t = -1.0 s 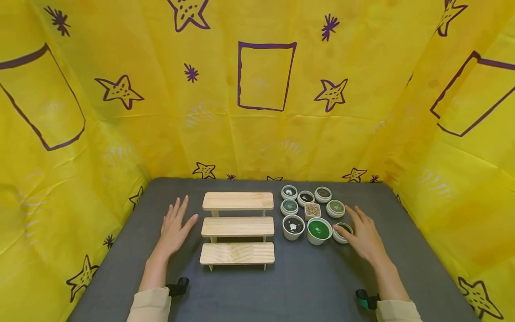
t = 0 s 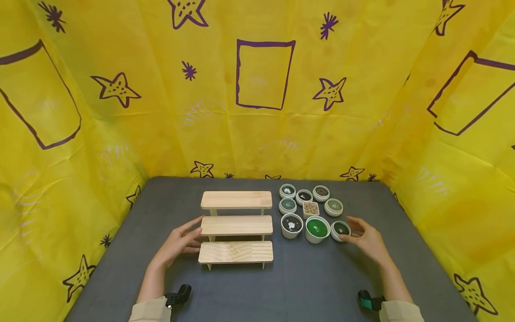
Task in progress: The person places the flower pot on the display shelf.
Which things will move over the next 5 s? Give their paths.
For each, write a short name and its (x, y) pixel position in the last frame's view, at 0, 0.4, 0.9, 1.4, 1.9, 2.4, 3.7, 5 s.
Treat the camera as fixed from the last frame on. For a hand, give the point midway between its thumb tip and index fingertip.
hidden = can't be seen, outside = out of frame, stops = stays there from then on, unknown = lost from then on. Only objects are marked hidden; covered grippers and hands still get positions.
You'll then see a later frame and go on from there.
small round white pot with dark green filling: (340, 231) (341, 231) (340, 231) (342, 225) (334, 208) (303, 194) (225, 194) (212, 193)
right hand: (342, 227) (341, 230) (340, 231) (341, 225) (335, 207) (303, 193) (220, 194) (208, 192)

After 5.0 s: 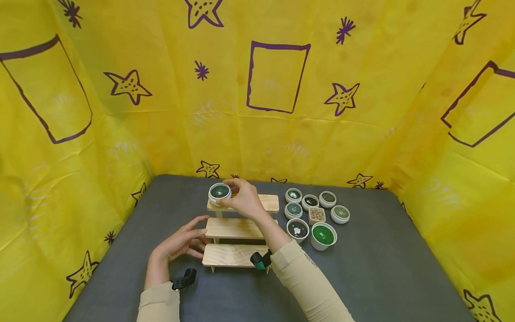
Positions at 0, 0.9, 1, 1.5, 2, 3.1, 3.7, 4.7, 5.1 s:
right hand: (216, 193) (225, 194) (229, 193) (245, 192) (267, 194) (306, 209) (321, 220) (323, 232) (322, 236)

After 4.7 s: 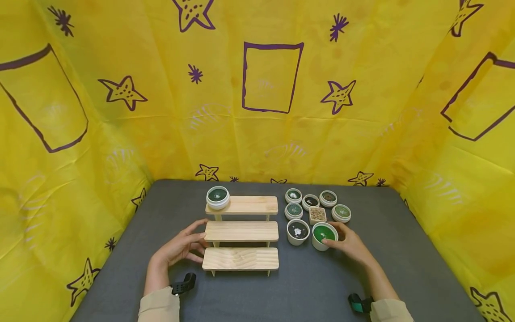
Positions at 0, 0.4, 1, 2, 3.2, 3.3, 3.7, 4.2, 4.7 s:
large white pot with bright green filling: (324, 236) (325, 236) (325, 237) (327, 230) (312, 221) (309, 219) (303, 214) (294, 207) (280, 206)
right hand: (324, 232) (323, 236) (323, 238) (325, 229) (309, 221) (307, 219) (301, 214) (293, 206) (279, 205)

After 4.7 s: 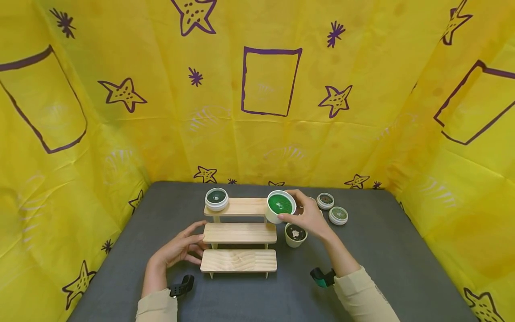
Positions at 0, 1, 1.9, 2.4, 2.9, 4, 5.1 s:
large white pot with bright green filling: (280, 207) (255, 202) (243, 197) stops
right hand: (277, 207) (252, 201) (240, 192) (239, 190) (239, 192) (238, 191) (248, 189)

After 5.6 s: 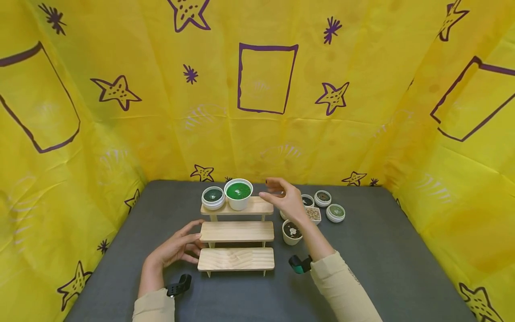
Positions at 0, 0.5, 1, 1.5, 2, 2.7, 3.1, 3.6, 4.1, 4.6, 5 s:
right hand: (261, 188) (275, 195) (284, 207) (287, 216) (290, 223) (290, 228) (290, 231) (290, 232) (290, 232) (289, 229) (291, 222)

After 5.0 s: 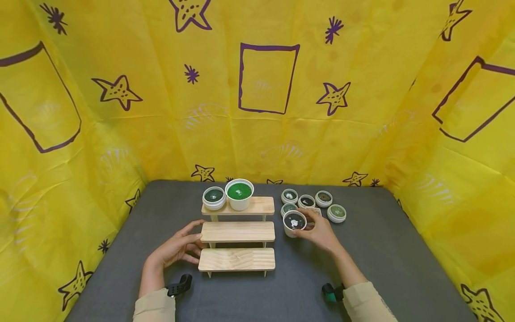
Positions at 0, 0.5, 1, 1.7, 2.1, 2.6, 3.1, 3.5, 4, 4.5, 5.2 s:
white pot with black filling and white patch: (295, 224) (295, 216) (296, 205) (289, 197) (282, 196) (273, 197) (270, 197) stops
right hand: (292, 223) (292, 215) (294, 203) (287, 195) (280, 193) (271, 194) (269, 192) stops

